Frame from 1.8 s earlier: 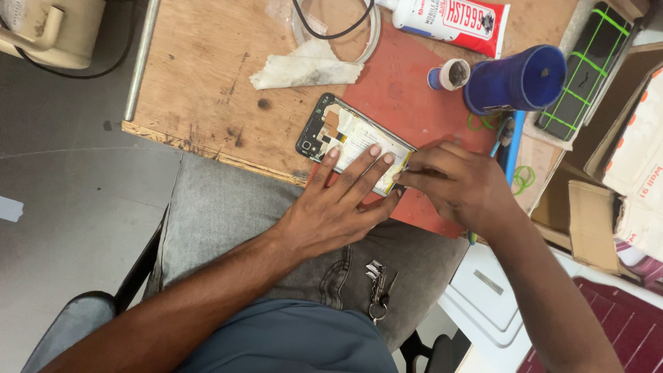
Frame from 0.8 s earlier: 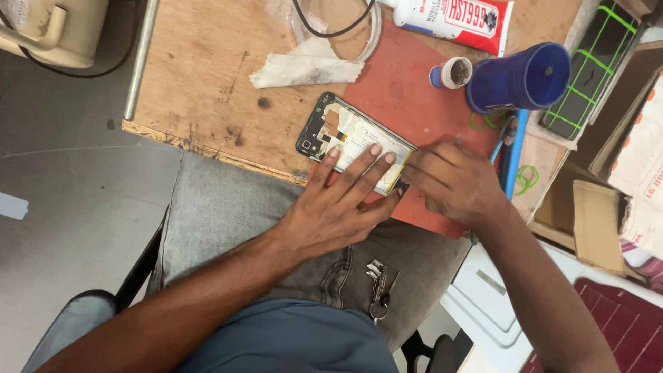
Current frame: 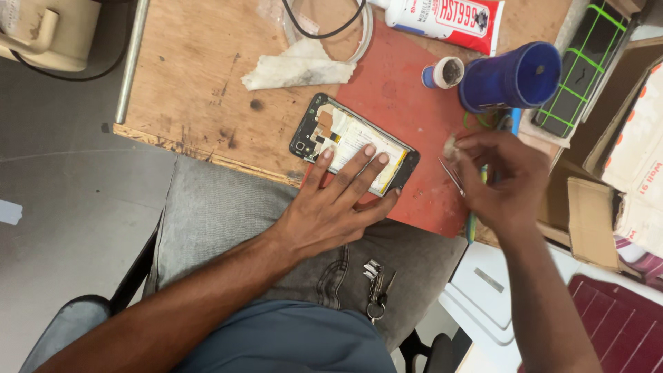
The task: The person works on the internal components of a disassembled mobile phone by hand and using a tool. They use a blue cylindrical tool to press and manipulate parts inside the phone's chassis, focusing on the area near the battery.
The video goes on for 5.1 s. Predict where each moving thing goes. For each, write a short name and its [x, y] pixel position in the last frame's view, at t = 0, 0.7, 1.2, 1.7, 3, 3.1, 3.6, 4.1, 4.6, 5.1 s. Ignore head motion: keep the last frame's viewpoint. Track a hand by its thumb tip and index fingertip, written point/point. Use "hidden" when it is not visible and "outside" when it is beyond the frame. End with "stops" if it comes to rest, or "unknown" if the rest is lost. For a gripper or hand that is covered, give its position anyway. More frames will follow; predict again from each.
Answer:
blue cylindrical screwdriver: [515, 124] [515, 124] [515, 124] [515, 124] [545, 144] [638, 168] [552, 248] [516, 269] [508, 279] [505, 284]
left hand: [367, 211]/[390, 190] [369, 211]/[400, 184] [362, 219]/[392, 182] [361, 218]/[397, 184] [364, 220]/[394, 186] [364, 219]/[394, 185] [369, 215]/[390, 187] [386, 246]/[390, 239] [382, 241]/[374, 240] [379, 243]/[372, 241]
right hand: [459, 149]/[461, 140] [406, 178]/[419, 151] [400, 176]/[415, 151] [410, 159]/[429, 137] [522, 160]/[536, 151] [579, 176]/[587, 176] [513, 222]/[556, 221] [486, 248]/[521, 233] [477, 253]/[515, 243] [465, 252]/[512, 248]

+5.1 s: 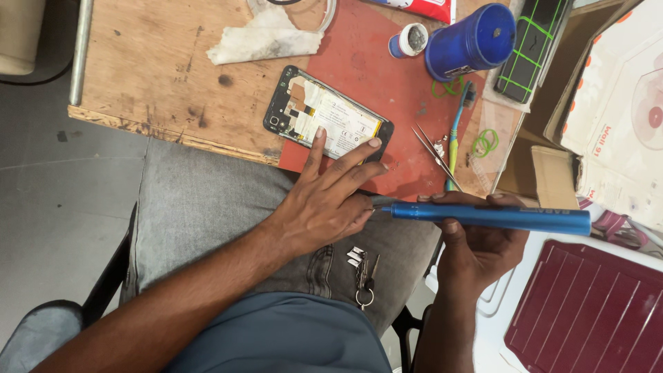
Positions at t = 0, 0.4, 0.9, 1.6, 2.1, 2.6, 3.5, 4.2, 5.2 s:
blue cylindrical screwdriver: [489, 217] [484, 217] [552, 189] [517, 138] [496, 137] [491, 140] [486, 148] [501, 191] [486, 199]
left hand: [363, 215]/[356, 213] [364, 216]/[361, 211] [361, 203]/[380, 154] [350, 205]/[373, 159] [349, 206]/[373, 161] [350, 204]/[374, 160] [352, 196]/[375, 159] [355, 193]/[373, 159] [366, 197]/[368, 189]
right hand: [447, 210]/[490, 199] [443, 212]/[483, 201] [529, 178]/[604, 171] [480, 135]/[638, 149] [470, 130]/[608, 152] [474, 128]/[547, 128] [471, 137]/[589, 163] [490, 183]/[601, 208] [482, 194]/[603, 207]

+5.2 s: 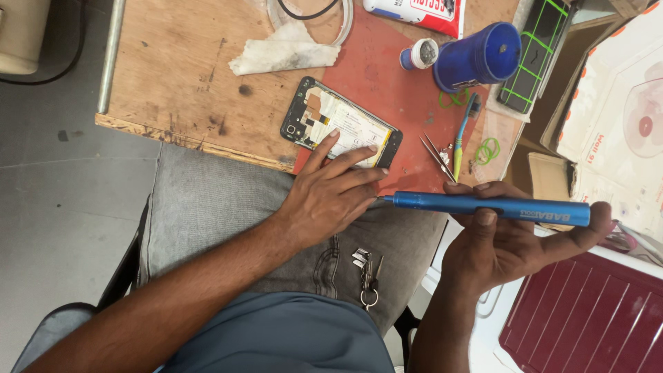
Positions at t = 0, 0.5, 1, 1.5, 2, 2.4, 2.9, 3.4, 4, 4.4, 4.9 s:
blue cylindrical screwdriver: [490, 207] [487, 208] [501, 214] [494, 208] [487, 207] [473, 210] [463, 207] [463, 203] [457, 207] [472, 212] [466, 220]
left hand: [372, 202]/[373, 195] [370, 202]/[375, 193] [368, 197]/[366, 194] [361, 199]/[356, 200] [361, 198]/[356, 200] [359, 201]/[356, 199] [357, 200]/[358, 191] [354, 201]/[356, 192] [351, 202]/[360, 188] [353, 202]/[361, 186] [303, 147]/[299, 137]
right hand: [485, 203]/[595, 217] [479, 206]/[592, 222] [488, 209]/[606, 234] [483, 201]/[593, 229] [478, 195]/[582, 226] [454, 196]/[542, 229] [445, 198]/[522, 221] [452, 193]/[525, 214] [448, 203]/[511, 217] [470, 204]/[534, 229] [451, 210]/[521, 236]

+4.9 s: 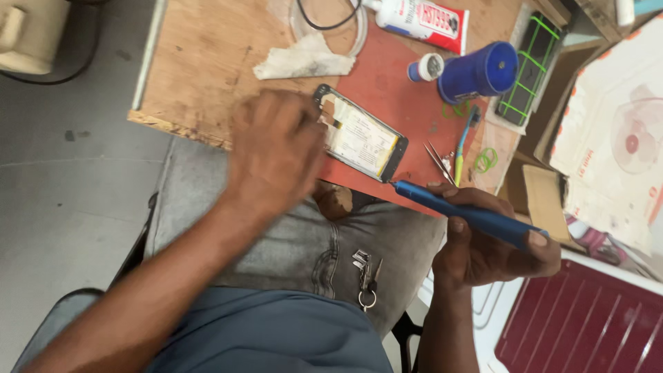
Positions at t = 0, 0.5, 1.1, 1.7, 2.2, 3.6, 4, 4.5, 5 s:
blue cylindrical screwdriver: [471, 216] [478, 217] [545, 229] [456, 236] [372, 242] [524, 188] [519, 190] [503, 189] [494, 193]
black smartphone in a case: hidden hidden hidden hidden [188, 179] [253, 57] [280, 47] stops
left hand: [318, 147]/[315, 138] [263, 111]/[267, 102] [386, 188]/[399, 171] [393, 180]/[397, 166] [236, 165]/[248, 153] [235, 21]/[207, 5] [300, 89]/[303, 66] [368, 201]/[390, 154] [367, 199]/[390, 153]
right hand: [457, 207]/[523, 230] [466, 211]/[537, 232] [559, 228]/[650, 256] [394, 372]/[379, 368] [344, 252]/[335, 232] [505, 180]/[596, 205] [499, 185]/[587, 195] [479, 185]/[557, 190] [462, 193]/[523, 198]

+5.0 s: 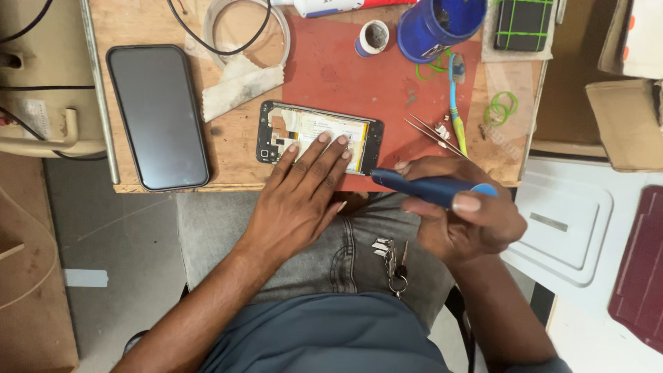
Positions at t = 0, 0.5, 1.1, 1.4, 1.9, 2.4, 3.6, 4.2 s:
blue cylindrical screwdriver: [435, 189] [452, 190] [465, 199] [504, 189] [455, 211] [453, 207] [460, 126] [481, 150]
left hand: [343, 207]/[347, 154] [344, 212]/[345, 152] [362, 184]/[363, 155] [382, 187]/[380, 177] [354, 211]/[354, 204] [354, 214]/[350, 204] [357, 208]/[354, 182] [356, 173]/[354, 164]
right hand: [406, 192]/[461, 193] [436, 178]/[504, 195] [459, 199]/[547, 204] [518, 192]/[627, 197] [459, 218]/[539, 210] [462, 212]/[537, 200] [465, 128]/[569, 116] [489, 161]/[609, 151]

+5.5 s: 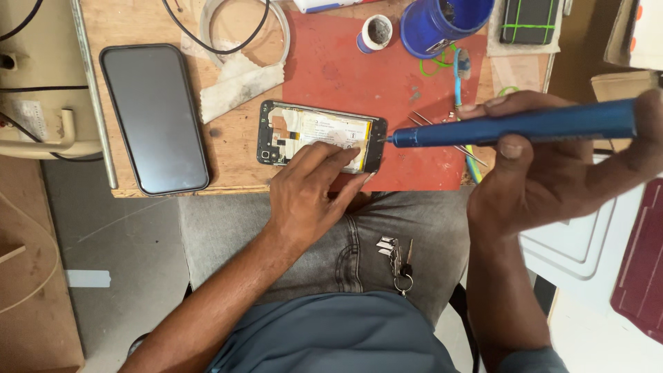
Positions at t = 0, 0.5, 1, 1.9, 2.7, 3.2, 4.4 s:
blue cylindrical screwdriver: [513, 127] [477, 120] [448, 130] [453, 118] [459, 133] [548, 114] [516, 106]
left hand: [364, 178]/[355, 150] [362, 178]/[353, 148] [362, 178]/[353, 150] [384, 163]/[388, 153] [373, 96]/[362, 93] [389, 137]/[378, 126] [366, 107]/[366, 93]
right hand: [506, 129]/[633, 112] [475, 123]/[580, 98] [423, 139]/[509, 106] [422, 131]/[507, 97] [428, 143]/[498, 116] [509, 116]/outside [488, 113]/[611, 68]

